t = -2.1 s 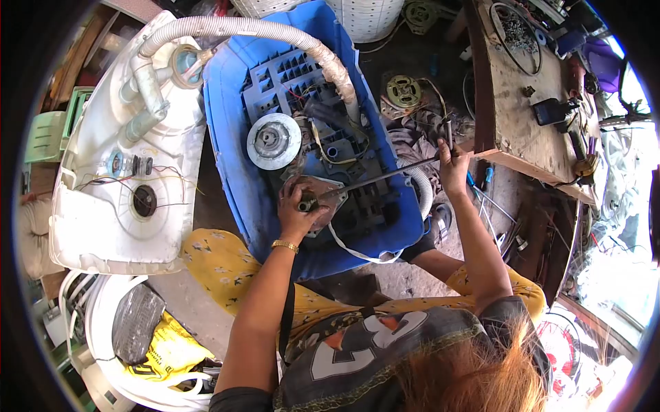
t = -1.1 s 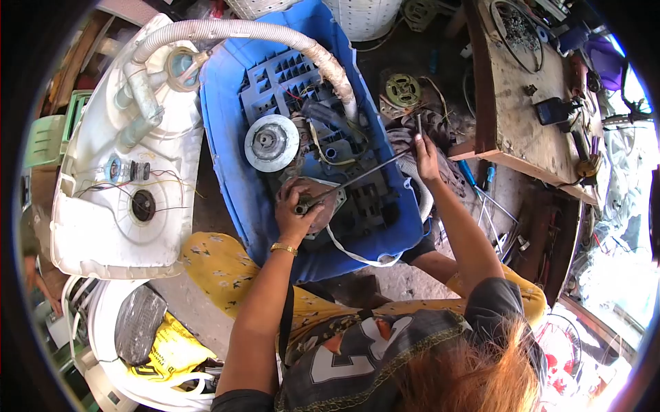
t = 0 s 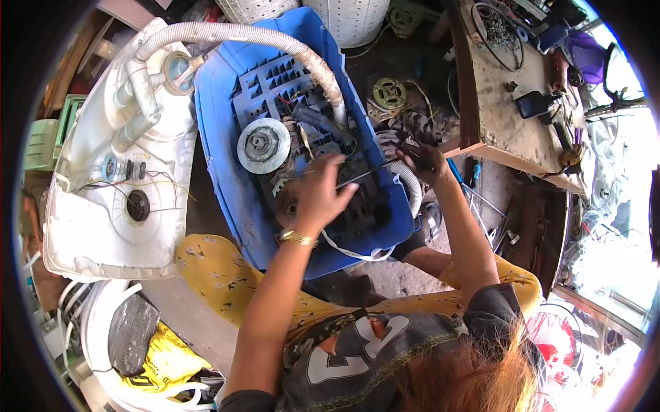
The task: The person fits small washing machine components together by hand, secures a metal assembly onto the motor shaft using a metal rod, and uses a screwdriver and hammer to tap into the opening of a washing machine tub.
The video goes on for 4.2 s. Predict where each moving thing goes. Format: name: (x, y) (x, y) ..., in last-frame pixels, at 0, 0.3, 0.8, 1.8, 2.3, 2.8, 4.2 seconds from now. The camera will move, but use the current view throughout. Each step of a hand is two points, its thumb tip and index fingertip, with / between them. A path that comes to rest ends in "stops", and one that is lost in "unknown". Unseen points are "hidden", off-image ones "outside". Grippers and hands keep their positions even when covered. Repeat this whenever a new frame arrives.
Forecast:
metal T-handle wrench rod: (361, 176) (379, 168) (373, 157) (368, 175) (356, 184) (356, 174) hidden
left hand: (353, 184)/(342, 160) (372, 171)/(370, 167) (370, 162)/(366, 157) (335, 184)/(329, 169) (296, 198)/(304, 193) (295, 198)/(301, 196) (384, 214)/(391, 195)
right hand: (421, 146)/(403, 146) (419, 157)/(411, 146) (413, 134)/(415, 138) (415, 185)/(398, 157) (420, 184)/(404, 165) (412, 163)/(396, 154) (430, 186)/(432, 182)

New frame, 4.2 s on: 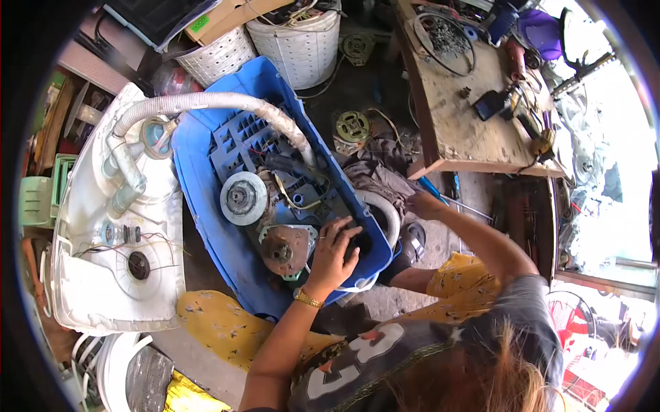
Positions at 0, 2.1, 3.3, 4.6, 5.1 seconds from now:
screwdriver with black and blue handle: hidden hidden hidden (64, 283) (72, 270)
dirty pinkish-grey rag: (376, 177) (386, 242) (367, 168) stops
left hand: (356, 249)/(359, 230) (345, 241)/(354, 223) (332, 188)/(333, 169) (53, 272)/(47, 272) (61, 253)/(56, 252)
right hand: (405, 209)/(407, 204) (400, 315)/(389, 281) (482, 254)/(478, 255) (463, 269)/(470, 266) (503, 237)/(505, 231)

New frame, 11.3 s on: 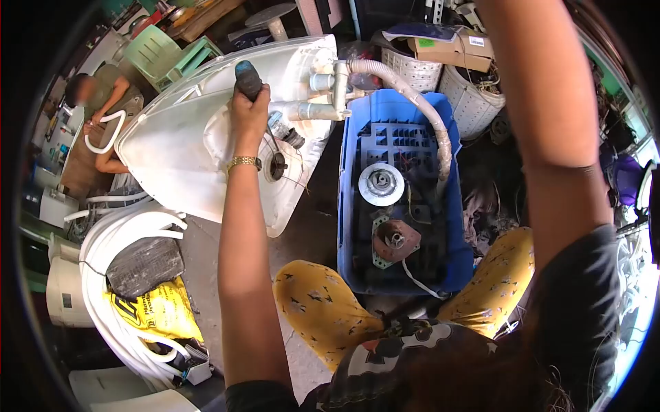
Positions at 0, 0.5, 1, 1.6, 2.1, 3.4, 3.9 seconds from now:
screwdriver with black and blue handle: hidden hidden hidden (266, 79) (265, 56) (421, 159) (504, 250)
claw hammer: hidden hidden hidden (380, 89) (453, 170) (502, 283) hidden

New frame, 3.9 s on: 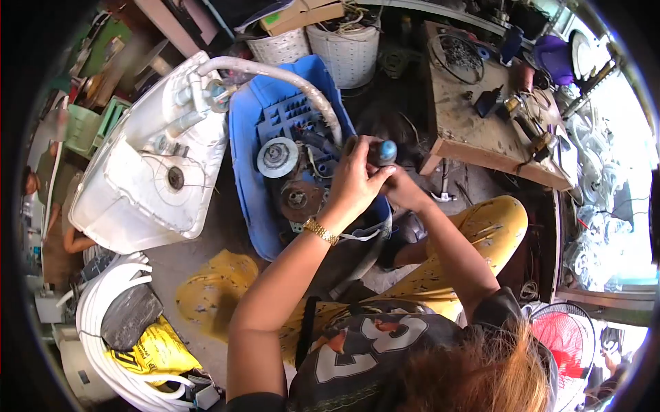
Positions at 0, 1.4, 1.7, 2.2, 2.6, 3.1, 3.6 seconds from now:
white washing machine tub with hose: (155, 160) (157, 163) (152, 167) (153, 188) (164, 200) (202, 155) (234, 165)
left hand: (387, 170)/(377, 144) (121, 125)/(122, 133) (113, 142)/(114, 152) (89, 184)/(91, 192) (88, 216)/(92, 225) (136, 216)/(136, 225) (220, 235)/(211, 239)
right hand: (373, 189)/(370, 163) (300, 132)/(301, 124) (182, 134)/(159, 129) (161, 140)/(139, 146) (167, 144)/(142, 151) (290, 169)/(254, 152) (378, 184)/(343, 161)

